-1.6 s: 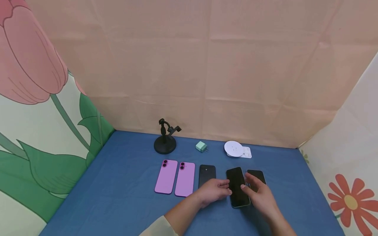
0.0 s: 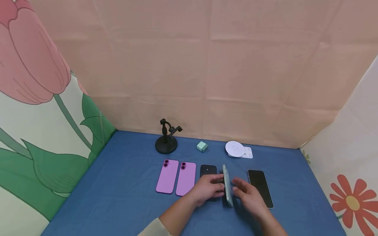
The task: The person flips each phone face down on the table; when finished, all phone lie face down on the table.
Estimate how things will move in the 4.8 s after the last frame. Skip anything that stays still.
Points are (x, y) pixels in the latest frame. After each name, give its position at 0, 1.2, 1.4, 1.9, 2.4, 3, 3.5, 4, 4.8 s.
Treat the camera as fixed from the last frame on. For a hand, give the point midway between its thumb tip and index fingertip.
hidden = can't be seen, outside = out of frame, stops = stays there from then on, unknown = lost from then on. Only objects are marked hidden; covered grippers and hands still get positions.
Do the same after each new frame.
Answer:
left hand: (223, 181) (220, 182) (220, 183) (221, 184) (223, 185) (223, 186) (223, 185) (224, 183) (236, 186)
right hand: (230, 183) (231, 184) (232, 184) (234, 183) (234, 182) (234, 181) (234, 181) (238, 180) (254, 180)

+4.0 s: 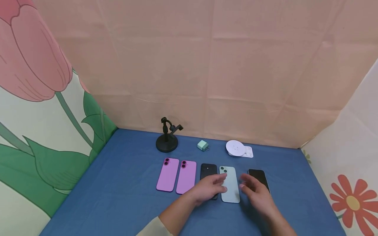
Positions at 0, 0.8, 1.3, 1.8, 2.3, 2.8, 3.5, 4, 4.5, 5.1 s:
light blue phone: (260, 186) (260, 186) (260, 186) (260, 188) (260, 188) (260, 187) (253, 184) (250, 182) (249, 183) (254, 185)
left hand: (225, 182) (237, 185) (243, 186) (249, 186) (248, 187) (246, 185) (243, 180) (243, 179) (241, 178) (244, 185)
right hand: (238, 179) (254, 179) (262, 181) (263, 181) (264, 182) (263, 182) (253, 182) (248, 181) (247, 181) (256, 180)

